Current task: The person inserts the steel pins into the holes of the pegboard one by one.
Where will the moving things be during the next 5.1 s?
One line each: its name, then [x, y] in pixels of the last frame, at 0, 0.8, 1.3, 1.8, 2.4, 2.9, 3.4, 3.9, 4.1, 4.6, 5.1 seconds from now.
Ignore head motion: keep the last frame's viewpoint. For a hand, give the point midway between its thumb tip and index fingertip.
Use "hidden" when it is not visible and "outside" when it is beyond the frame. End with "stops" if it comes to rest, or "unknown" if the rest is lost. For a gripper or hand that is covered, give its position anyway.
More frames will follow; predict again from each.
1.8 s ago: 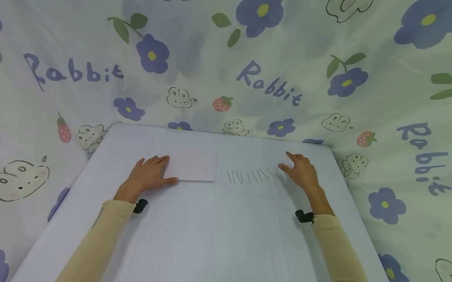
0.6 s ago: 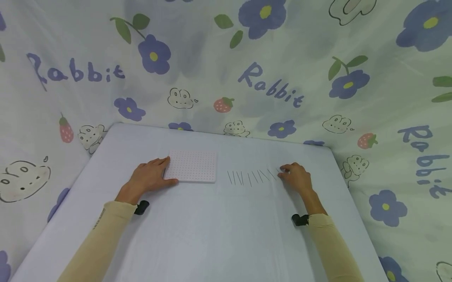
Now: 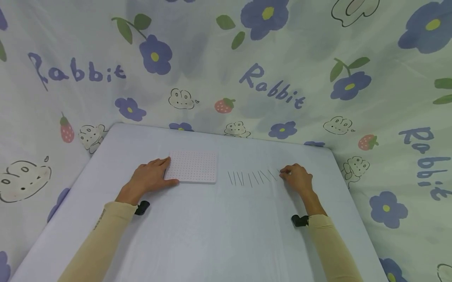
thin steel pin: [280, 173] [280, 174] [280, 173] [277, 168] [259, 157] [240, 151] [222, 153] [214, 154] [212, 155] stops
right hand: [275, 174] [276, 176] [276, 177] [273, 167] [253, 153] [233, 147] [215, 148] [207, 149] [204, 150] [202, 154] [202, 155]

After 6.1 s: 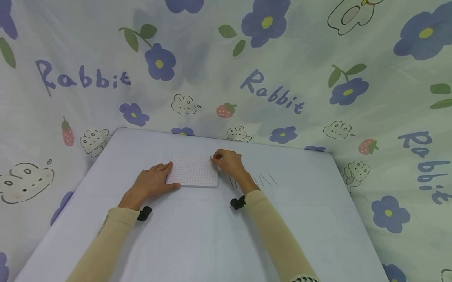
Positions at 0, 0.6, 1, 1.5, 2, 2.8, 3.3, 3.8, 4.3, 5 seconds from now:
right hand: [204, 159] [226, 147] [244, 147] [257, 151] [263, 158] [267, 169] [266, 175] [265, 177] stops

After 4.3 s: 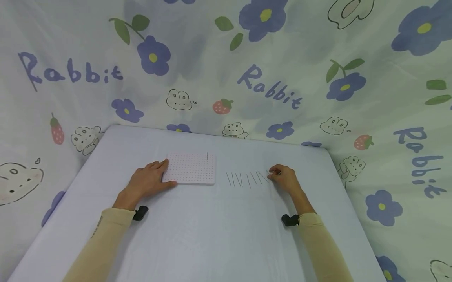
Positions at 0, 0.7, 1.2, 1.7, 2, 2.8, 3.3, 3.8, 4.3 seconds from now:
thin steel pin: [269, 175] [269, 176] [268, 175] [268, 175] [267, 173] [255, 152] [243, 144] [228, 145] [218, 150]
right hand: [262, 174] [263, 175] [264, 176] [264, 176] [263, 174] [248, 150] [236, 140] [221, 141] [212, 146]

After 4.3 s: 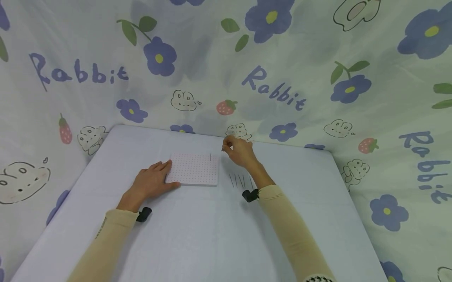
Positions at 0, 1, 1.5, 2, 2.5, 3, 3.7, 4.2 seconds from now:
thin steel pin: [222, 151] [211, 158] stops
right hand: [215, 147] [203, 154] [201, 156] [201, 157] [200, 158] [201, 160] [202, 157] [213, 152]

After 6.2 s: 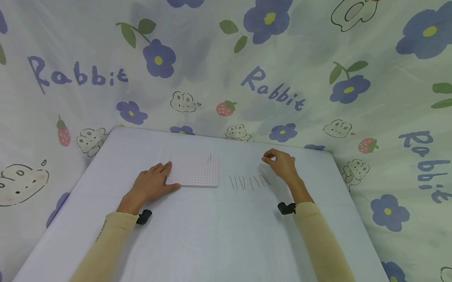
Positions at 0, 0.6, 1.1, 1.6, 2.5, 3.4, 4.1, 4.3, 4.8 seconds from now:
thin steel pin: [266, 180] [266, 180] [266, 180] [265, 179] [265, 178] [264, 177] [255, 161] [250, 158] [239, 156]
right hand: [257, 157] [261, 166] [260, 172] [259, 178] [260, 179] [259, 177] [249, 162] [244, 157] [233, 153]

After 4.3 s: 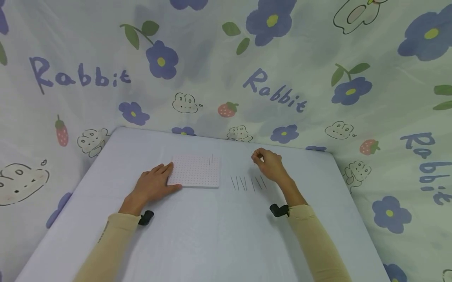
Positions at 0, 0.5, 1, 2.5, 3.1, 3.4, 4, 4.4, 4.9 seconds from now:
thin steel pin: [252, 159] [241, 157] [228, 159] [209, 166] stops
right hand: [246, 158] [235, 154] [221, 155] [202, 163] [199, 164] [199, 164] [199, 165] [201, 166] [214, 162]

